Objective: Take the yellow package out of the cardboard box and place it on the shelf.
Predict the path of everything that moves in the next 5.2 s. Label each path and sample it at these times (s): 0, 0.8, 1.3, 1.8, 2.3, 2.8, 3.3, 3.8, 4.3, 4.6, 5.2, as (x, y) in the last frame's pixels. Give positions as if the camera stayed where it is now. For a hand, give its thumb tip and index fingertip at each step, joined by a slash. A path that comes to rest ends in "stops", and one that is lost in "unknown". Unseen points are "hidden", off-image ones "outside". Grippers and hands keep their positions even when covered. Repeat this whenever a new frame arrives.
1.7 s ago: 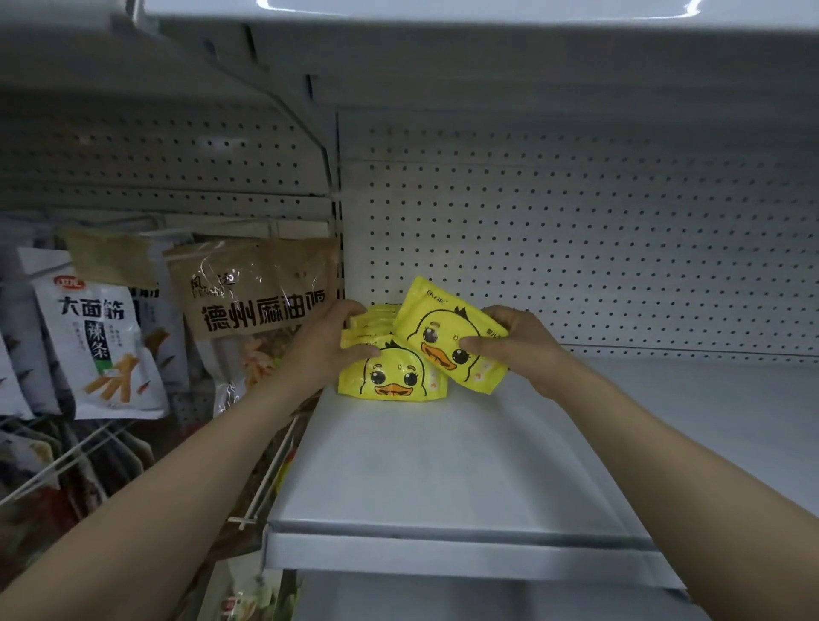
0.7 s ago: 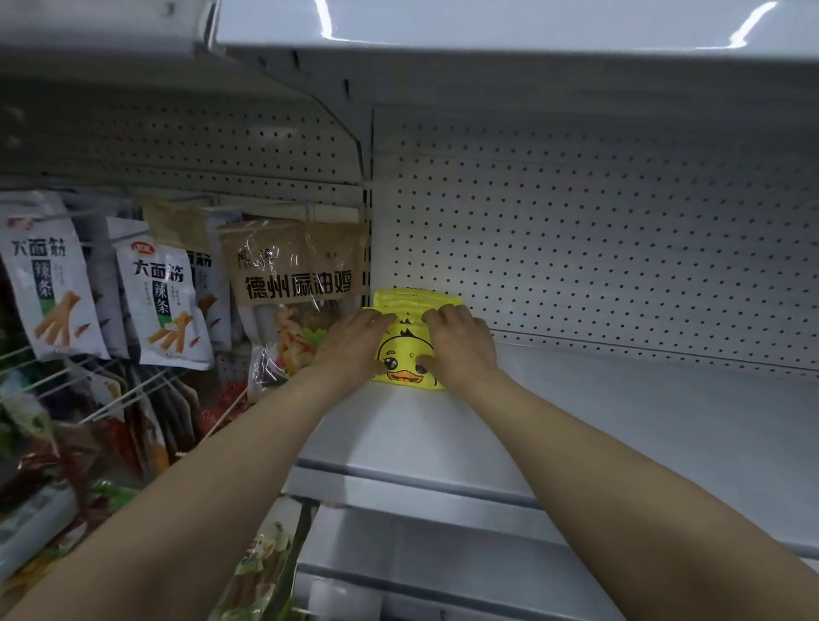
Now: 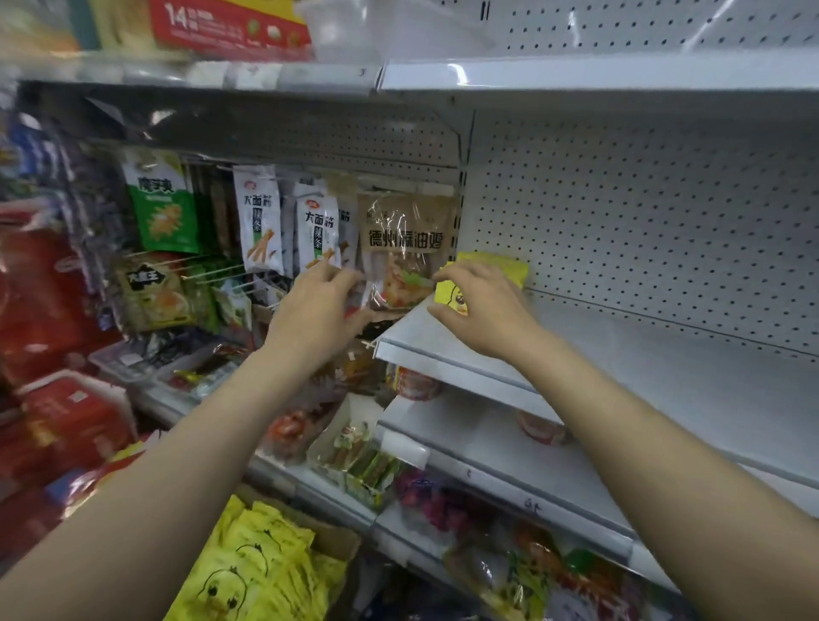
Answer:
yellow duck package: hidden hidden hidden hidden (179, 545) (159, 576) (242, 545) (346, 458) (446, 363) (459, 320) (472, 304)
yellow duck package: hidden hidden hidden (206, 498) (197, 505) (205, 519) (299, 480) (456, 405) (545, 328) (546, 279) (535, 266)
left hand: (371, 313)/(358, 278) (141, 385)/(137, 348) (159, 478)/(163, 453) (191, 523)/(195, 496) (173, 547)/(177, 537) (164, 544)/(163, 543) (228, 565)/(242, 545) (334, 474)/(352, 460) (435, 386)/(444, 371) (447, 326)/(451, 304) (464, 299)/(472, 279)
right hand: (430, 302)/(435, 276) (181, 370)/(193, 341) (190, 474)/(207, 459) (206, 510)/(220, 502) (201, 518)/(218, 507) (227, 502)/(226, 509) (296, 483)/(321, 478) (448, 438)/(452, 409) (535, 349)/(541, 328) (543, 289)/(541, 280) (540, 274)/(537, 265)

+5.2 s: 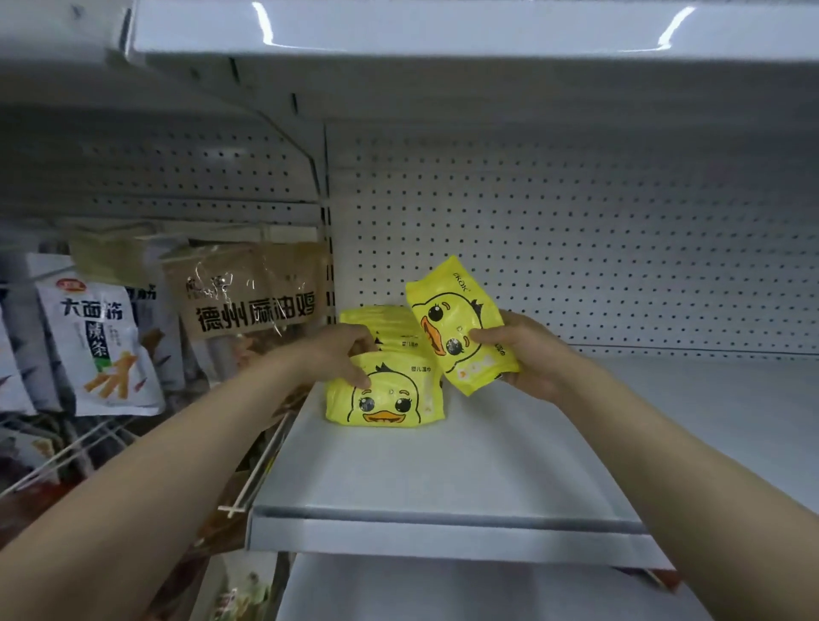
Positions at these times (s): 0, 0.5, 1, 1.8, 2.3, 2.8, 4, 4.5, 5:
yellow duck package: (458, 325) (423, 348) (382, 403) (376, 405) (361, 403) stops
left hand: (371, 388)/(374, 355) (356, 378)/(352, 349) (362, 421)/(365, 351) (347, 445)/(335, 354) (241, 607)/(183, 527) unknown
right hand: (469, 338)/(459, 323) (438, 356)/(430, 342) (388, 398)/(377, 377) (391, 400)/(397, 349) (364, 530)/(359, 437) outside outside outside outside

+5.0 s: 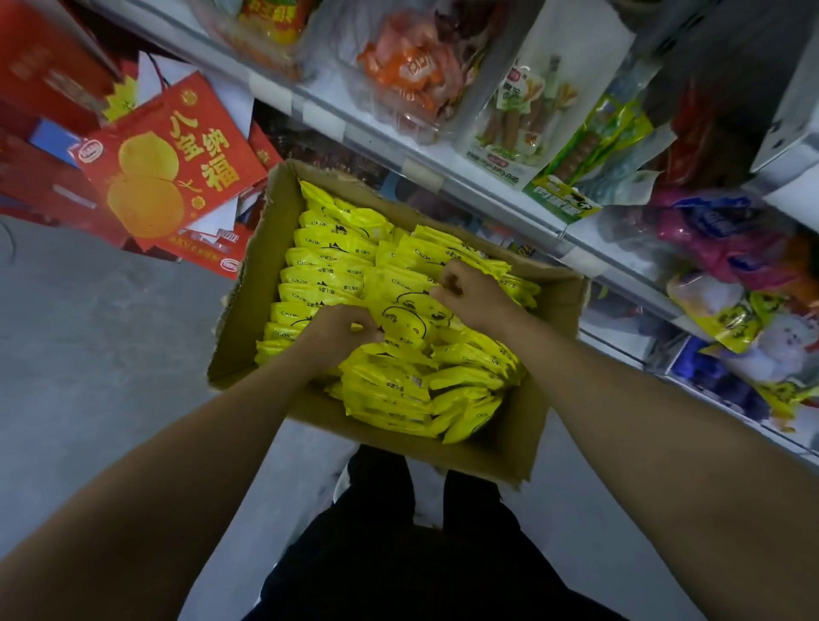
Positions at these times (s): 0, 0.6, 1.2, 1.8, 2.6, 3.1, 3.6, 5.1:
yellow duck package: (397, 325) (469, 362) outside outside outside outside outside hidden
yellow duck package: (429, 271) (562, 276) outside hidden hidden hidden hidden hidden
left hand: (383, 338)/(374, 339) (467, 334)/(454, 335) outside unknown
right hand: (431, 291)/(445, 292) (598, 245)/(592, 238) outside unknown

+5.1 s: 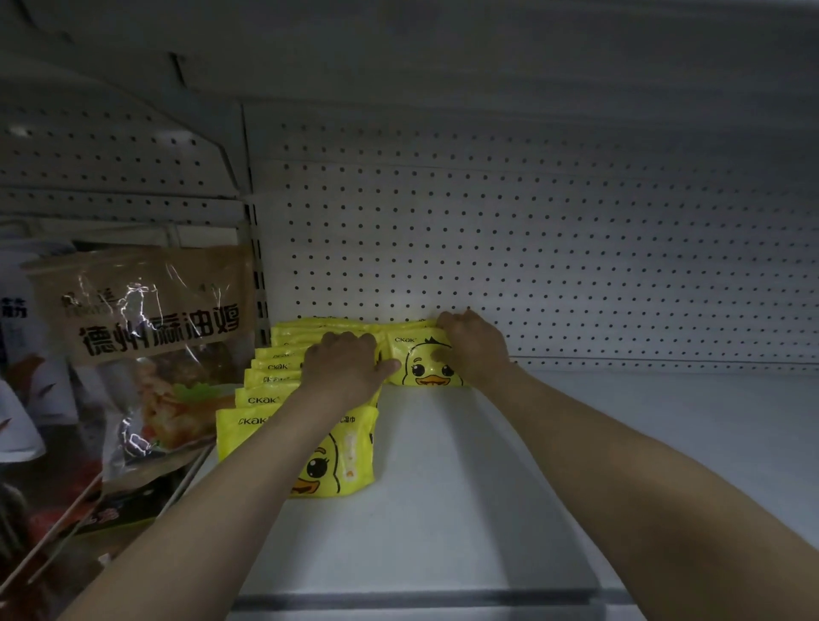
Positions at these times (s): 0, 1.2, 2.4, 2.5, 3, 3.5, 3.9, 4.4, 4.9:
yellow duck package: hidden hidden outside outside outside outside outside outside (499, 476)
right hand: (437, 349)/(443, 323) outside outside outside outside outside outside outside (500, 492)/(499, 448)

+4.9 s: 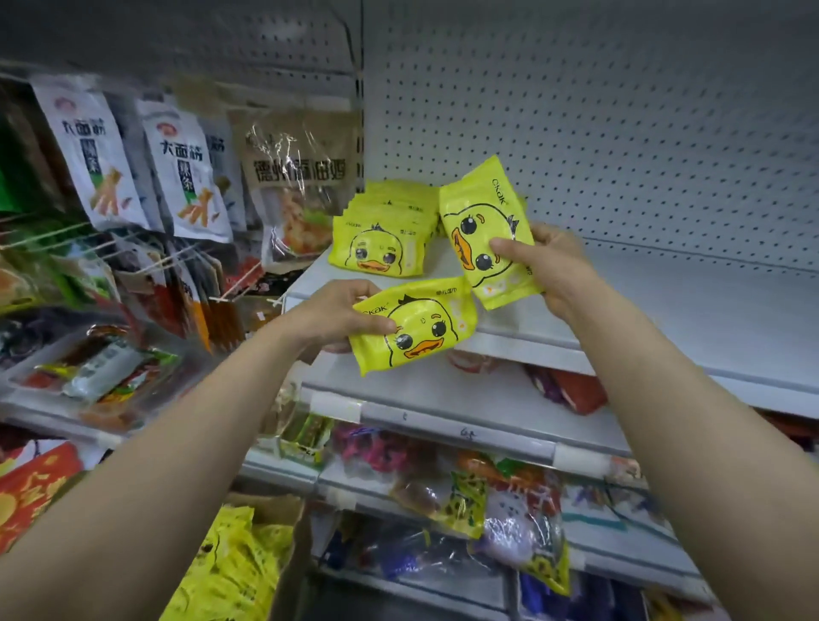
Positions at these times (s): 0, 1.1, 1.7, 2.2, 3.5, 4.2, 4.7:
yellow duck package: (413, 325) (442, 252) (480, 226) (494, 239) (472, 226) stops
yellow duck package: (488, 233) (472, 222) hidden hidden hidden hidden hidden
left hand: (394, 329)/(384, 317) (427, 247)/(427, 234) (470, 214)/(459, 202) (450, 222)/(432, 214) (437, 225)/(425, 199) (255, 336)/(226, 278) (24, 403)/(1, 346)
right hand: (488, 248)/(497, 235) (477, 231)/(482, 207) (477, 215)/(475, 206) (487, 237)/(494, 222) (474, 220)/(490, 200) (342, 308)/(347, 258) (92, 376)/(115, 319)

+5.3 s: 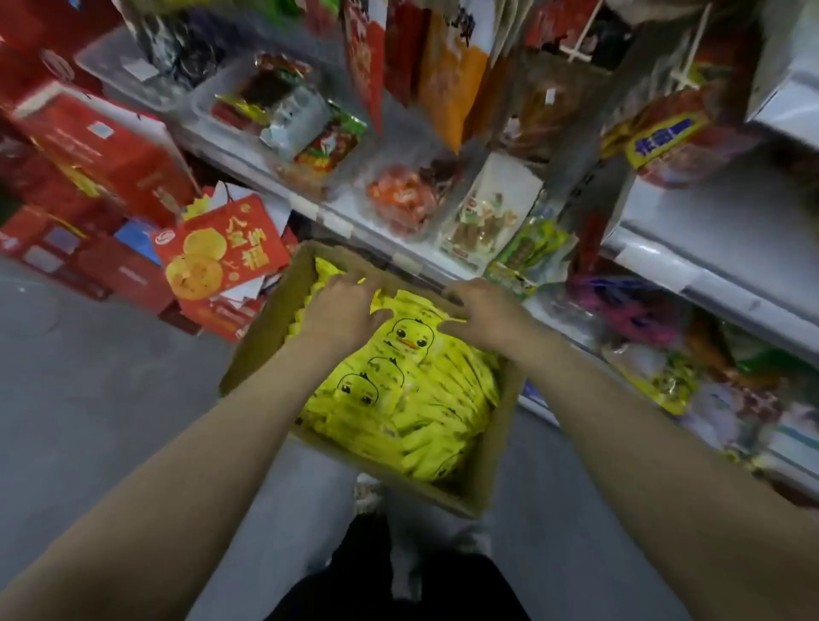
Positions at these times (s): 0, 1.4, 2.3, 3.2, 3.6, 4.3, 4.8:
yellow duck package: (357, 391) (340, 395) (639, 343) outside outside outside outside
yellow duck package: hidden (434, 391) (784, 393) outside outside outside hidden
left hand: (390, 314)/(383, 285) (359, 371)/(353, 377) (743, 382)/(669, 331) outside outside outside outside
right hand: (436, 328)/(444, 291) (444, 336)/(444, 352) (788, 399)/(741, 360) outside outside outside outside

